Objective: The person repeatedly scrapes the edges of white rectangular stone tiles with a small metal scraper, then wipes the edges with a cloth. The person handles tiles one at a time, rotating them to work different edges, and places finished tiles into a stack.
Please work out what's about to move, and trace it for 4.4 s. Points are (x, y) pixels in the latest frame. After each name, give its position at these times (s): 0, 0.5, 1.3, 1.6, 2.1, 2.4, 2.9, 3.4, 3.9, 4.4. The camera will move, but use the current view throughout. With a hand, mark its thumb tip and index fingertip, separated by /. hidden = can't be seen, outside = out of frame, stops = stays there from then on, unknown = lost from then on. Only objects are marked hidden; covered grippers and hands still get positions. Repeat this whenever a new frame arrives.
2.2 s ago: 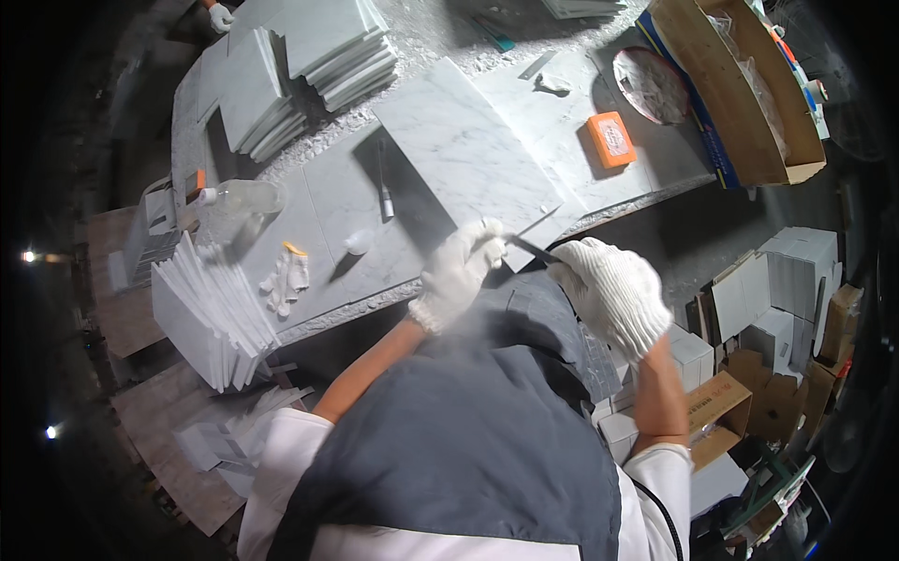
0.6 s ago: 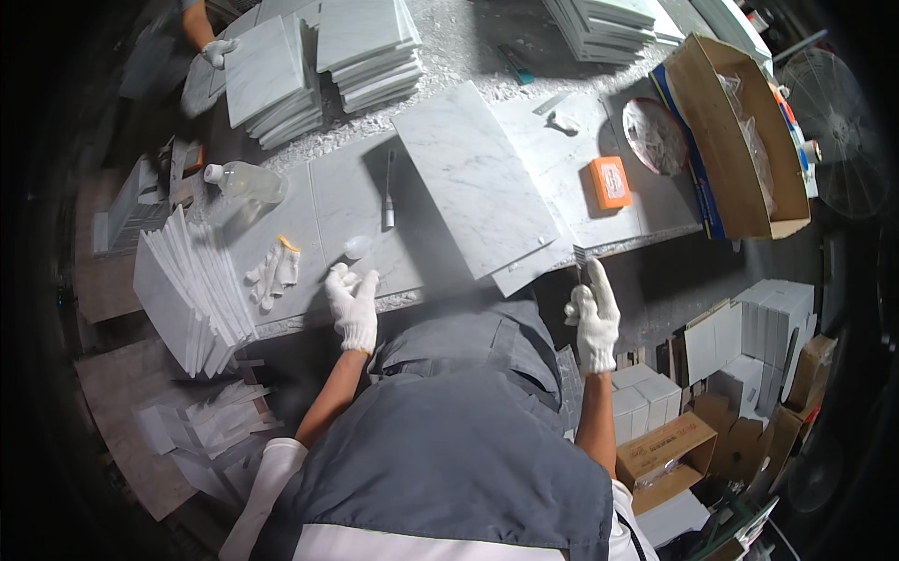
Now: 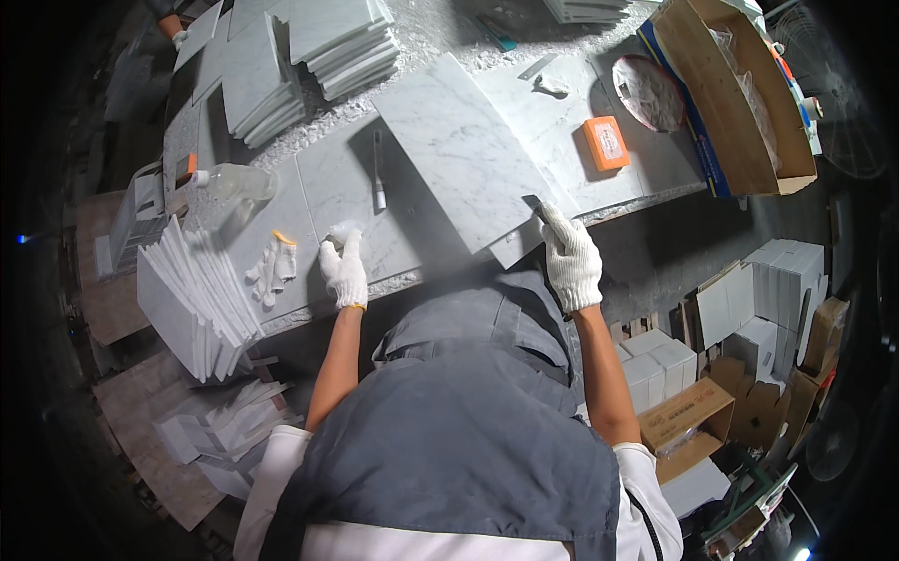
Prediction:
small metal scraper blade: (535, 206) (554, 195) (592, 227) (589, 230) (586, 229) (585, 229) (584, 229) (585, 229) (586, 228) (601, 220)
small translucent squeeze bottle: (341, 234) (433, 222) (522, 211) (525, 209) (524, 209) (521, 208) (522, 207) (521, 208) (510, 208) (351, 226)
left hand: (354, 232)/(343, 236) (444, 230)/(427, 201) (488, 215)/(502, 197) (495, 211)/(504, 199) (493, 212)/(503, 198) (489, 216)/(502, 195) (492, 213)/(504, 199) (491, 214)/(504, 200) (487, 220)/(496, 194) (367, 222)/(345, 215)
right hand: (549, 232)/(544, 203) (561, 217)/(568, 193) (593, 250)/(604, 231) (591, 252)/(600, 233) unknown

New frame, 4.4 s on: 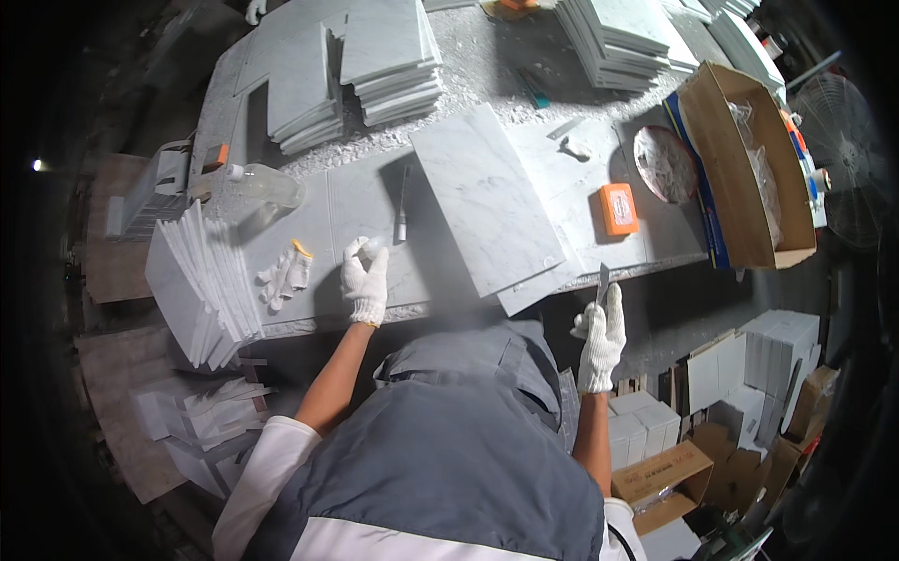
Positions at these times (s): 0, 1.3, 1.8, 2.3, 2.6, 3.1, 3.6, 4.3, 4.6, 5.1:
small metal scraper blade: (604, 280) (601, 271) (555, 268) (654, 212) (659, 188) (652, 184) (602, 252) (564, 273) (596, 261) (626, 269)
left hand: (385, 250)/(364, 239) (499, 289)/(501, 261) (566, 275)/(563, 273) (548, 273)/(547, 266) (537, 281)/(537, 269) (524, 275)/(524, 268) (508, 246)/(504, 248) (514, 251)/(514, 247) (535, 273)/(533, 238) (538, 282)/(551, 237)
right hand: (595, 307)/(611, 287) (602, 293)/(597, 285) (569, 298)/(565, 282) (663, 239)/(665, 224) (669, 203)/(669, 196) (664, 196)/(661, 189) (621, 265)/(617, 255) (579, 290)/(583, 276) (605, 287)/(607, 276) (621, 298)/(623, 280)

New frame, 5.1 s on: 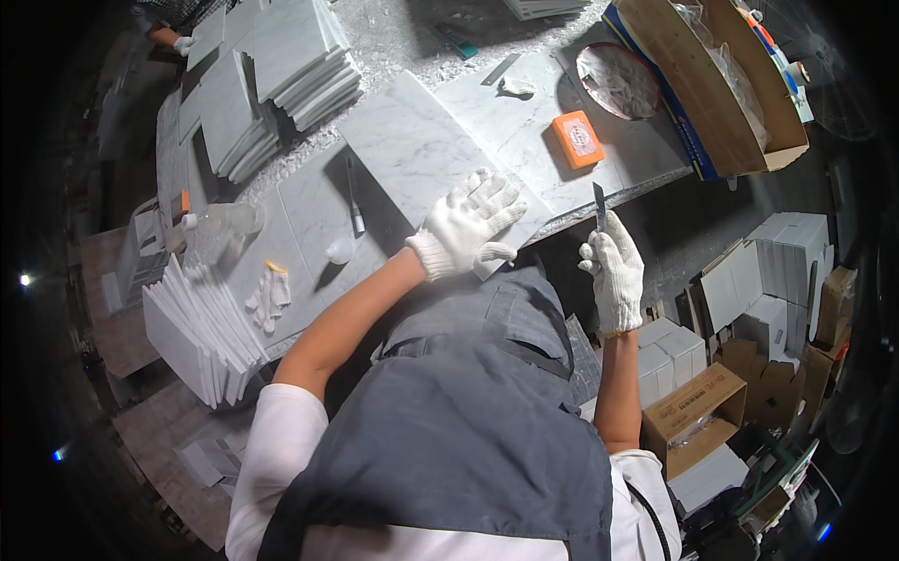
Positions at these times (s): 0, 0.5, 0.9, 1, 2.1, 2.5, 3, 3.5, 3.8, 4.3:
small metal scraper blade: (600, 202) (525, 197) (503, 191) (503, 192) (493, 204) (498, 193) (526, 261) (482, 249) (509, 260) (508, 217)
left hand: (508, 238)/(511, 187) (520, 290)/(528, 269) (472, 262)/(474, 227) (472, 261)/(475, 226) (475, 258)/(474, 223) (477, 260)/(470, 221) (471, 253)/(468, 217) (504, 265)/(495, 280) (494, 283)/(490, 283) (527, 250)/(529, 257)
right hand: (600, 235)/(600, 215) (547, 222)/(543, 206) (529, 215)/(526, 196) (528, 214)/(525, 195) (526, 217)/(515, 200) (529, 213)/(516, 196) (546, 277)/(542, 257) (508, 286)/(510, 248) (527, 279)/(527, 249) (535, 253)/(530, 228)

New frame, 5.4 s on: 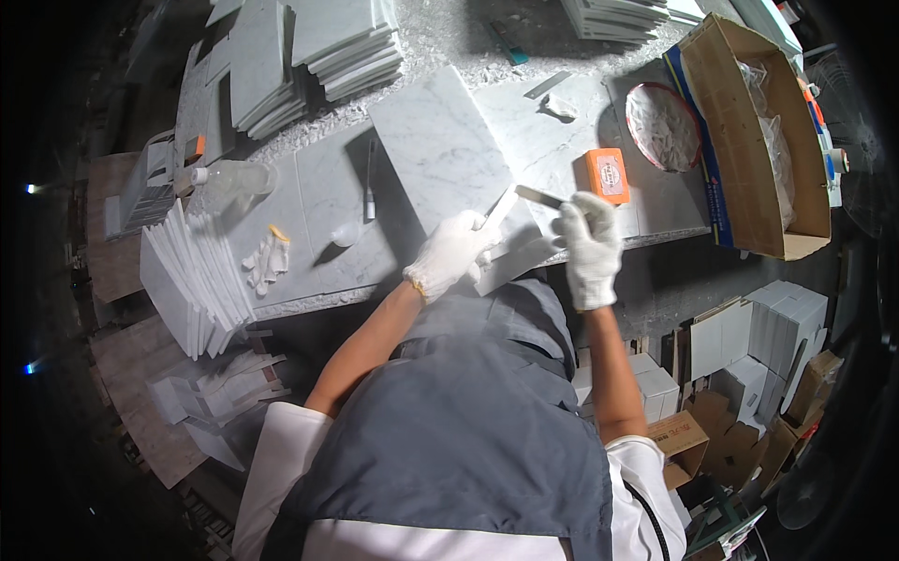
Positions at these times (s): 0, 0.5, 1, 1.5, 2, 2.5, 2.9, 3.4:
small metal scraper blade: (537, 196) (505, 186) (480, 209) (479, 212) (495, 202) (496, 202) (532, 192) (500, 234)
right hand: (570, 208)/(577, 196) (518, 223)/(513, 199) (509, 236)/(501, 216) (516, 236)/(505, 213) (514, 226)/(513, 205) (512, 222)/(510, 201) (536, 232)/(535, 204) (522, 259)/(517, 228)

